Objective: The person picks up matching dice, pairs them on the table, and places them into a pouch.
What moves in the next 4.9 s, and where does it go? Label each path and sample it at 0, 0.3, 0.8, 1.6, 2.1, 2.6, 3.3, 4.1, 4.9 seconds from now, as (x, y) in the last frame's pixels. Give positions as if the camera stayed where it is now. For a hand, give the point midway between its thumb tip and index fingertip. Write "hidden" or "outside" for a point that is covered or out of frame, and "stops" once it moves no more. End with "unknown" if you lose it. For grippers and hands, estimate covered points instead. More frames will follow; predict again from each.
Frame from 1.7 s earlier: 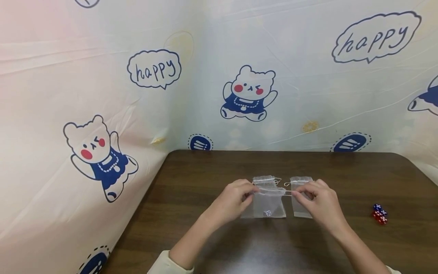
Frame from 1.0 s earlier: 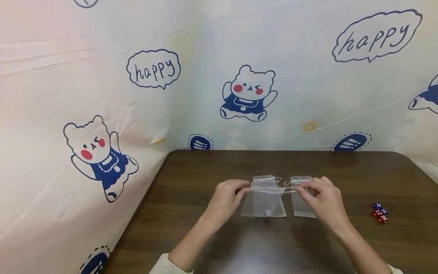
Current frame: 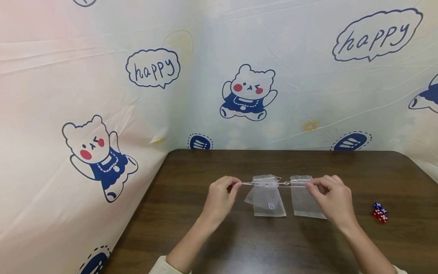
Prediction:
sheer drawstring pouch with white dice: (264, 197) (264, 197) (260, 197) (240, 192) (223, 190) (230, 187) stops
left hand: (235, 185) (234, 185) (228, 186) (209, 181) (194, 181) (197, 183) (249, 176) (269, 204) (271, 203)
right hand: (303, 186) (306, 186) (304, 187) (286, 180) (258, 178) (258, 186) (286, 177) (320, 186) unknown

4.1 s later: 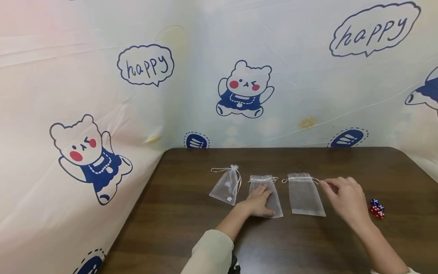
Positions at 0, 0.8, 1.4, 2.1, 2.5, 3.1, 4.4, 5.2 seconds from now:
red die: (379, 215) hidden hidden (319, 200) (299, 218) (293, 230) stops

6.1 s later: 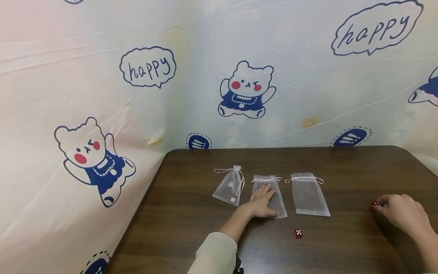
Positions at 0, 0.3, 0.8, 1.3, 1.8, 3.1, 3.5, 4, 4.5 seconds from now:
sheer white drawstring pouch: (268, 196) (268, 196) (268, 196) (268, 196) (268, 196) (268, 196) (268, 196) (266, 193) (284, 194)
red die: (375, 205) (371, 202) (353, 196) (335, 199) (302, 215) (284, 231) stops
right hand: (372, 207) (367, 204) (348, 199) (330, 202) (297, 217) (278, 235) (280, 228) (282, 220) (287, 203)

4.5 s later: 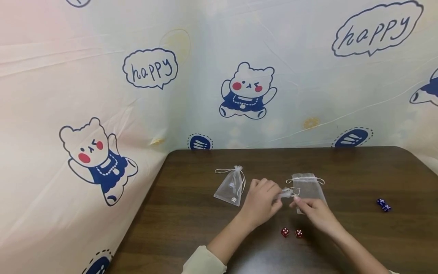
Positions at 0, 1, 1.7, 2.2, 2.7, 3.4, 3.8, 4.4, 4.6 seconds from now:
sheer white drawstring pouch: (285, 194) (293, 206) (295, 205) (289, 205) (279, 195) (279, 193) (277, 194) (278, 198) (278, 199)
red die: (299, 234) (299, 234) (299, 234) (299, 234) (299, 234) (299, 233) (307, 215) (311, 184) (311, 181)
left hand: (272, 197) (285, 216) (270, 190) (270, 196) (262, 192) (261, 190) (260, 192) (262, 195) (262, 195)
right hand: (287, 203) (293, 194) (296, 199) (291, 201) (292, 221) (295, 236) (301, 217) (309, 188) (308, 184)

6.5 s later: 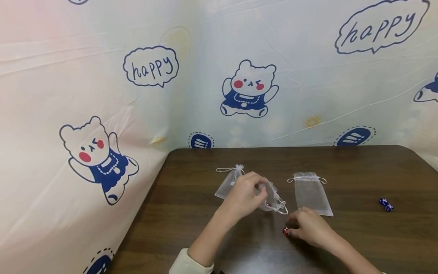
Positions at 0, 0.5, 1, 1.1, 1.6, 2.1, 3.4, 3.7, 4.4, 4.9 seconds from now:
sheer white drawstring pouch: (272, 198) (272, 198) (272, 199) (273, 199) (274, 202) (277, 204) (280, 208) (277, 206) (280, 204) (280, 209)
red die: hidden hidden hidden hidden hidden hidden (272, 218) (272, 217) (272, 215) (281, 225)
red die: (286, 231) (288, 230) (296, 205) (298, 201) (302, 187) (291, 186) (278, 220) (279, 219) (279, 216) (288, 226)
left hand: (259, 187) (259, 188) (259, 189) (259, 189) (261, 191) (264, 193) (266, 195) (265, 193) (274, 198) (263, 187)
right hand: (280, 231) (282, 234) (290, 208) (292, 204) (297, 191) (284, 188) (289, 196) (284, 211) (302, 208) (308, 203)

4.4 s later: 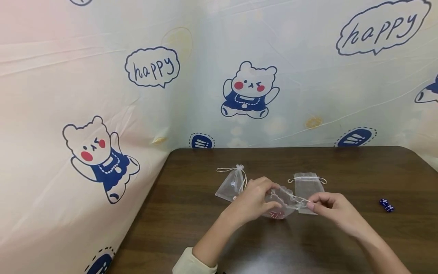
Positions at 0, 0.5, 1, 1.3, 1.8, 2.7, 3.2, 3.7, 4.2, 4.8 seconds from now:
sheer white drawstring pouch: (281, 203) (281, 208) (283, 202) (283, 205) (283, 198) (279, 201) (269, 197) stops
red die: (273, 215) (281, 224) (281, 214) (281, 220) (282, 208) (276, 213) (270, 214) (271, 211) (271, 211) hidden
red die: (280, 215) (289, 226) (288, 215) (289, 221) (289, 210) (282, 211) (279, 213) (279, 210) (279, 210) hidden
left hand: (274, 197) (263, 187) (257, 186) (252, 185) (245, 183) (235, 185) (230, 181) (247, 195) (265, 184) (308, 192)
right hand: (302, 207) (309, 203) (316, 198) (321, 196) (327, 192) (329, 192) (301, 188) (288, 207) (312, 182) (344, 188)

